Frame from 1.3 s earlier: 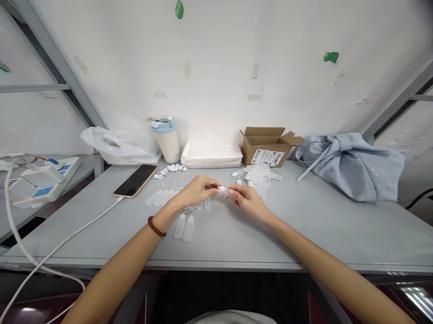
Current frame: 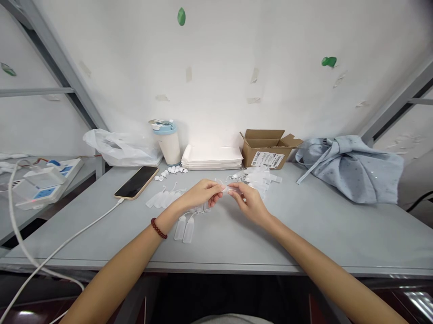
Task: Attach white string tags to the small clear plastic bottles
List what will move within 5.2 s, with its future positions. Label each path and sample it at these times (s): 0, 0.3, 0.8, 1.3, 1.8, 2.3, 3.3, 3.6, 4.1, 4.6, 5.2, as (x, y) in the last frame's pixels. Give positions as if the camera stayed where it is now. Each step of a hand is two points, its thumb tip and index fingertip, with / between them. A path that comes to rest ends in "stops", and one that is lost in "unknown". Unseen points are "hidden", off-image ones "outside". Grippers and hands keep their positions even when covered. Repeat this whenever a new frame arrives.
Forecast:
small clear plastic bottle: (231, 191) (232, 192) (235, 195) (233, 191) (234, 194) (233, 190) (265, 171) (265, 171) hidden hidden hidden
small clear plastic bottle: (206, 207) (206, 207) (206, 207) (206, 207) (206, 207) (206, 207) (206, 207) (206, 207) (206, 207) (206, 207) (210, 197)
small white cap: (225, 190) (226, 191) (229, 194) (227, 192) (228, 194) (228, 191) (257, 165) (257, 167) hidden hidden hidden
small white cap: hidden hidden hidden hidden hidden hidden hidden hidden (185, 171) (189, 173) (201, 174)
left hand: (226, 186)/(220, 199) (229, 186)/(223, 202) (231, 195)/(226, 204) (230, 189)/(223, 201) (228, 195)/(223, 205) (231, 188)/(223, 202) (184, 167)/(185, 170) (174, 169)/(177, 169) (185, 172)/(187, 172) (192, 176)/(189, 178) (208, 174)/(200, 176)
right hand: (230, 192)/(227, 188) (233, 192)/(228, 195) (232, 185)/(239, 200) (234, 188)/(235, 198) (232, 185)/(239, 199) (234, 185)/(237, 197) (261, 167)/(258, 163) (262, 168)/(258, 163) (238, 182)/(234, 183) (211, 200)/(215, 205) (216, 204)/(225, 209)

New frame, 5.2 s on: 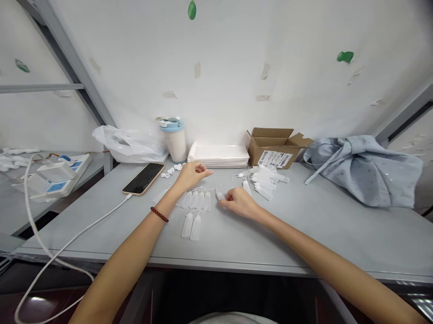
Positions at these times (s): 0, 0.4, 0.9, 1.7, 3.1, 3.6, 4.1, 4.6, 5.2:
small clear plastic bottle: (220, 195) (234, 183) (236, 188) (233, 185) (235, 185) (236, 187) (235, 186) (236, 183) (236, 182)
small white cap: (208, 172) (217, 179) (221, 179) (225, 182) (226, 183) (227, 186) (227, 184) stops
left hand: (214, 172)/(206, 174) (223, 179)/(217, 179) (225, 180)/(226, 180) (230, 185)/(227, 185) (231, 186)/(230, 187) (230, 183)/(224, 195) (231, 184)/(225, 194) (230, 181)/(221, 193) (230, 178)/(222, 193)
right hand: (222, 202)/(231, 208) (232, 185)/(234, 192) (236, 185)/(234, 194) (233, 179)/(234, 193) (233, 177)/(234, 193) (233, 179)/(242, 196) (232, 179)/(239, 195) (234, 182)/(232, 189) (235, 182)/(230, 181)

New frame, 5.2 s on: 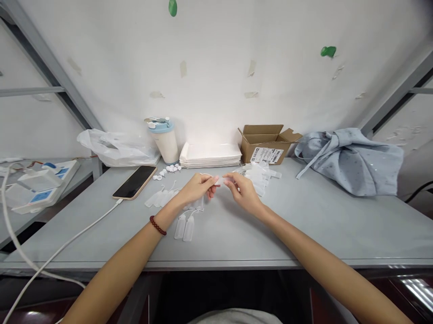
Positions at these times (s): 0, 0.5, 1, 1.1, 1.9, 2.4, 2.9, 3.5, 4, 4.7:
small clear plastic bottle: (225, 181) (227, 182) (228, 181) (227, 180) (262, 163) (260, 164) hidden hidden hidden hidden
small clear plastic bottle: (200, 204) (200, 204) (200, 204) (200, 204) (200, 204) (200, 204) (200, 204) (199, 200) (214, 188) (224, 187)
small white cap: (219, 181) (221, 182) (223, 182) (222, 180) (254, 161) (253, 163) hidden hidden hidden hidden
small white cap: hidden hidden hidden hidden hidden (180, 171) (184, 173) (198, 172) (205, 169) (219, 176)
left hand: (221, 177)/(215, 192) (223, 179)/(216, 193) (222, 183)/(217, 192) (221, 180)/(216, 188) (173, 169)/(178, 167) (178, 172)/(183, 172) (184, 173)/(184, 174) (202, 173)/(197, 172) (210, 170)/(206, 170) (222, 175)/(225, 181)
right hand: (227, 181)/(223, 180) (229, 176)/(228, 187) (226, 175)/(234, 188) (228, 174)/(233, 186) (259, 162)/(257, 158) (262, 155)/(259, 168) (241, 169)/(239, 170) (203, 198)/(212, 199) (215, 189)/(221, 192) (227, 191)/(221, 194)

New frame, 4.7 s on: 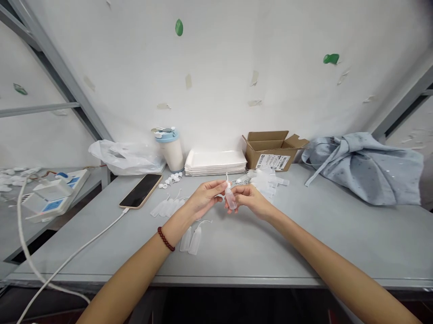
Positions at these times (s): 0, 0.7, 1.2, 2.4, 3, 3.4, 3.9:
small clear plastic bottle: (231, 198) (234, 194) (236, 192) (236, 193) (239, 198) (237, 191) (241, 198)
small white cap: (224, 184) (224, 183) (227, 188) (230, 194) (233, 198) (231, 191) (236, 200)
left hand: (228, 184)/(231, 190) (228, 182)/(230, 186) (230, 188)/(230, 190) (233, 193)/(227, 206) (236, 201)/(231, 207) (234, 188)/(230, 204) (240, 204)/(231, 207)
right hand: (233, 200)/(226, 203) (235, 194)/(231, 199) (230, 191)/(237, 196) (230, 185)/(243, 199) (235, 189)/(245, 199) (237, 187)/(247, 198) (238, 190)/(249, 199)

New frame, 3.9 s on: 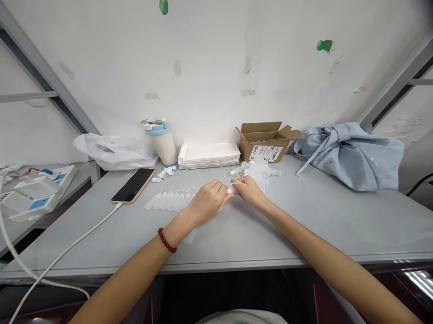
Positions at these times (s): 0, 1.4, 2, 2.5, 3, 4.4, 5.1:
small clear plastic bottle: (235, 189) (233, 188) (233, 189) (229, 176) (259, 162) hidden hidden
small white cap: (230, 191) (227, 190) (227, 192) (220, 176) (250, 157) hidden hidden
small white cap: hidden hidden hidden hidden hidden (173, 177) (191, 174)
left hand: (234, 194)/(226, 198) (232, 189)/(225, 202) (232, 195)/(217, 203) (206, 175)/(205, 178) (158, 179)/(160, 175) (173, 180)/(175, 180) (193, 175)/(191, 176)
right hand: (232, 182)/(243, 190) (231, 178)/(238, 192) (231, 177)/(235, 192) (228, 177)/(225, 175) (254, 160)/(253, 157) (239, 171)/(236, 171) (192, 227)/(206, 237)

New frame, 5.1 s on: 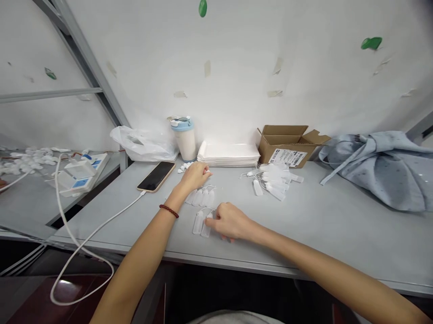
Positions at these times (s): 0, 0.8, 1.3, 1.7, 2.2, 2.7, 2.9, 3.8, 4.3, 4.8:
small clear plastic bottle: (207, 225) (224, 207) (243, 181) (248, 184) stops
small white cap: (208, 171) (214, 172) (231, 178) (239, 181) (239, 185) stops
left hand: (211, 172)/(208, 173) (217, 173)/(213, 173) (238, 181)/(234, 180) (241, 183)/(241, 182) (242, 187)/(241, 190) (244, 182)/(240, 189) (244, 182)/(236, 194) (245, 187)/(244, 188) (247, 186)/(242, 189) (247, 184)/(237, 195)
right hand: (209, 222)/(222, 233) (223, 209)/(232, 217) (244, 182)/(242, 188) (247, 178)/(243, 189) (244, 178)/(249, 192) (246, 176)/(247, 191) (245, 177)/(245, 193) (245, 177)/(252, 190) stops

